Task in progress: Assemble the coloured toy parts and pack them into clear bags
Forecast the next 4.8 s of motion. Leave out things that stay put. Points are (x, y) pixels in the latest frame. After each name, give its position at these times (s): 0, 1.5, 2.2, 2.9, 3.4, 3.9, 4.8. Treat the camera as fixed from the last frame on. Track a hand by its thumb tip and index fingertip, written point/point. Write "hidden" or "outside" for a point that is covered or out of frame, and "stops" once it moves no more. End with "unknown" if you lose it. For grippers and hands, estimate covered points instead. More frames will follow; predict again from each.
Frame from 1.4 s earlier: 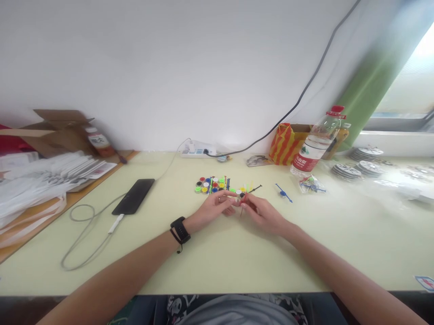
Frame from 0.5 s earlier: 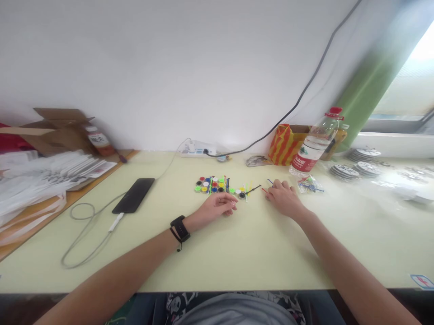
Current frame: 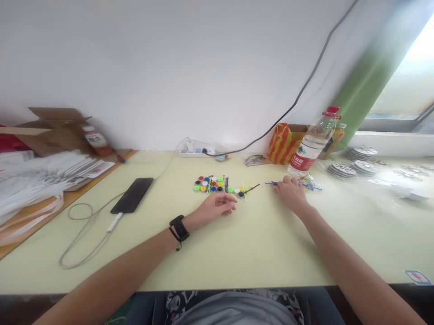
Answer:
black plastic pointer: (252, 189) (251, 190) (248, 199) (245, 204) (241, 207) (240, 204) (237, 199)
black plastic disc: (241, 194) (241, 194) (239, 202) (234, 210) (234, 209) (232, 205) (230, 201)
left hand: (237, 205)/(237, 205) (238, 208)/(238, 209) (237, 214)/(239, 207) (237, 215)/(239, 210) (239, 215)/(239, 211) (238, 210)/(235, 206) (235, 207)/(230, 201)
right hand: (275, 187)/(279, 191) (256, 192)/(251, 194) (251, 199)/(249, 202) (249, 203)/(243, 202) (243, 211)/(240, 206) (244, 208)/(244, 209) (248, 201)/(248, 204)

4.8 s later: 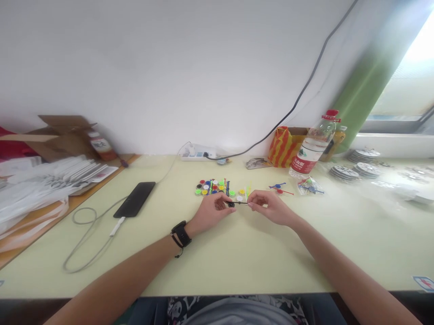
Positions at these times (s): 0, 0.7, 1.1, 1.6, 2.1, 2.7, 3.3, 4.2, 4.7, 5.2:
black plastic pointer: (238, 202) (240, 196) (239, 199) (247, 202) (235, 201) (234, 203) (234, 208) (236, 210) (238, 212) (238, 205)
left hand: (237, 211)/(232, 204) (236, 207)/(233, 202) (234, 203)/(232, 200) (234, 204)/(232, 199) (237, 211)/(238, 201) (237, 207)/(239, 201) (238, 210)/(240, 206) (238, 214)/(240, 211) (239, 212)/(241, 206) (237, 209)/(236, 201)
right hand: (249, 205)/(249, 207) (250, 199)/(248, 197) (249, 203)/(247, 203) (256, 196)/(254, 198) (248, 202)/(242, 199) (245, 205)/(239, 202) (244, 207)/(241, 207) (244, 209)/(241, 209) (247, 202)/(243, 193) (246, 206)/(246, 180)

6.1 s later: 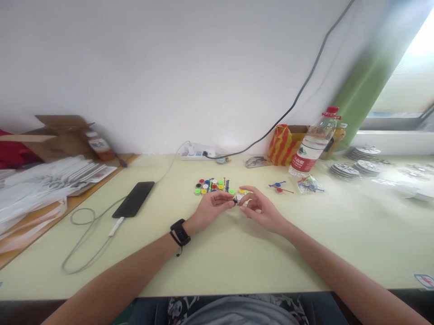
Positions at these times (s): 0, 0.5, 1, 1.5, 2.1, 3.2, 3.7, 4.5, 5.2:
left hand: (235, 205)/(234, 199) (234, 203)/(233, 198) (234, 205)/(234, 198) (235, 205)/(235, 199) (233, 203)/(235, 198) (234, 205)/(236, 199) (232, 200)/(234, 196) (226, 194)/(228, 191) (227, 196)/(229, 191)
right hand: (242, 208)/(240, 189) (246, 198)/(250, 207) (243, 206)/(244, 182) (245, 201)/(244, 200) (244, 207)/(250, 178) (242, 208)/(245, 183) (243, 204)/(255, 214) (250, 200)/(246, 195) (252, 199)/(250, 199)

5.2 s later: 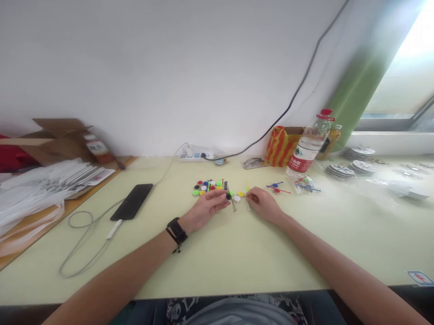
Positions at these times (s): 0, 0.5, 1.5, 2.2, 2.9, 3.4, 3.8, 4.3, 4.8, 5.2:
black plastic pointer: (231, 198) (229, 195) (226, 189) (226, 189) (236, 205) (240, 213) (274, 176) (274, 191) stops
black plastic disc: (229, 196) (228, 195) (224, 189) (224, 190) (235, 205) (238, 211) (250, 206) (262, 199) (272, 194) (272, 194)
left hand: (225, 197)/(227, 193) (225, 197)/(226, 194) (222, 194)/(220, 191) (222, 193)/(219, 191) (237, 214)/(232, 208) (238, 216)/(238, 209) (235, 214)/(237, 208) (234, 218)/(238, 206) stops
right hand: (250, 199)/(248, 200) (253, 194)/(251, 194) (250, 201)/(244, 203) (248, 201)/(246, 206) (240, 201)/(240, 211) (237, 207)/(245, 216) (272, 180)/(274, 185) (271, 191)/(276, 194) (251, 200)/(253, 207) (249, 201)/(249, 207)

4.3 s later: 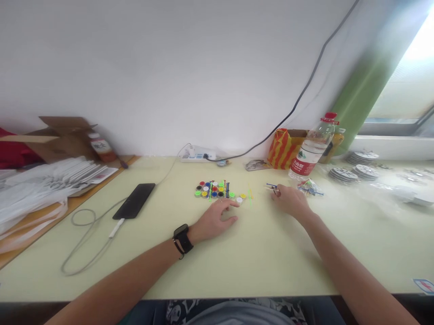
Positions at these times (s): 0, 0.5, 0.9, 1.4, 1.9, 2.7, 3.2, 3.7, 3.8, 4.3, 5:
black plastic disc: (264, 201) (275, 196) stops
white plastic pointer: (244, 202) (244, 202) (246, 200) (247, 200) (243, 203) (235, 206) (229, 208) (229, 210) (231, 211) stops
white plastic disc: (239, 200) (239, 200) (239, 200) (239, 200) (237, 204) (233, 209) stops
left hand: (236, 219)/(240, 208) (236, 218)/(239, 205) (236, 218)/(239, 205) (236, 218)/(239, 205) (236, 217)/(238, 202) (238, 214)/(239, 210) (239, 211)/(242, 208) (239, 212)/(241, 207) (238, 212)/(241, 207) (238, 214)/(241, 209) (235, 208)/(236, 203)
right hand: (273, 193)/(278, 196) (253, 202)/(255, 208) (251, 203)/(251, 209) (252, 201)/(252, 207) (250, 206)/(248, 211) (247, 207)/(244, 210) (240, 211)/(240, 213) (241, 211)/(240, 214) (241, 211)/(240, 214) (242, 212)/(241, 216) (244, 204)/(241, 196)

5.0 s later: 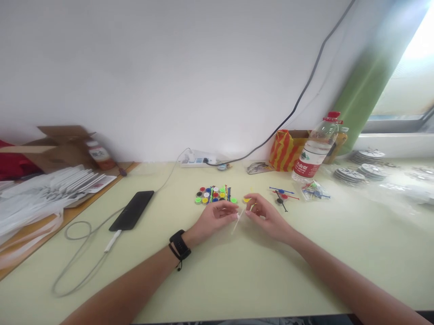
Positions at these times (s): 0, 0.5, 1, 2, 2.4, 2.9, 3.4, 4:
white plastic pointer: (238, 219) (237, 215) (238, 215) (238, 218) (236, 212) (234, 207) (236, 211) (234, 211)
white plastic disc: (237, 216) (235, 211) (236, 211) (236, 212) (235, 210) (232, 205) (235, 209) (233, 209)
yellow plastic pointer: (253, 199) (253, 199) (253, 199) (253, 199) (253, 199) (256, 203) (255, 207) (255, 211)
left hand: (238, 216)/(239, 211) (235, 211)/(234, 207) (235, 211)/(234, 206) (236, 214)/(235, 208) (235, 212)/(234, 207) (231, 205)/(232, 201) stops
right hand: (248, 211)/(244, 203) (248, 215)/(259, 184) (246, 219)/(242, 205) (247, 216)/(251, 188) (245, 215)/(262, 226) (259, 207)/(253, 205) (254, 210)/(249, 211) (258, 207)/(254, 210)

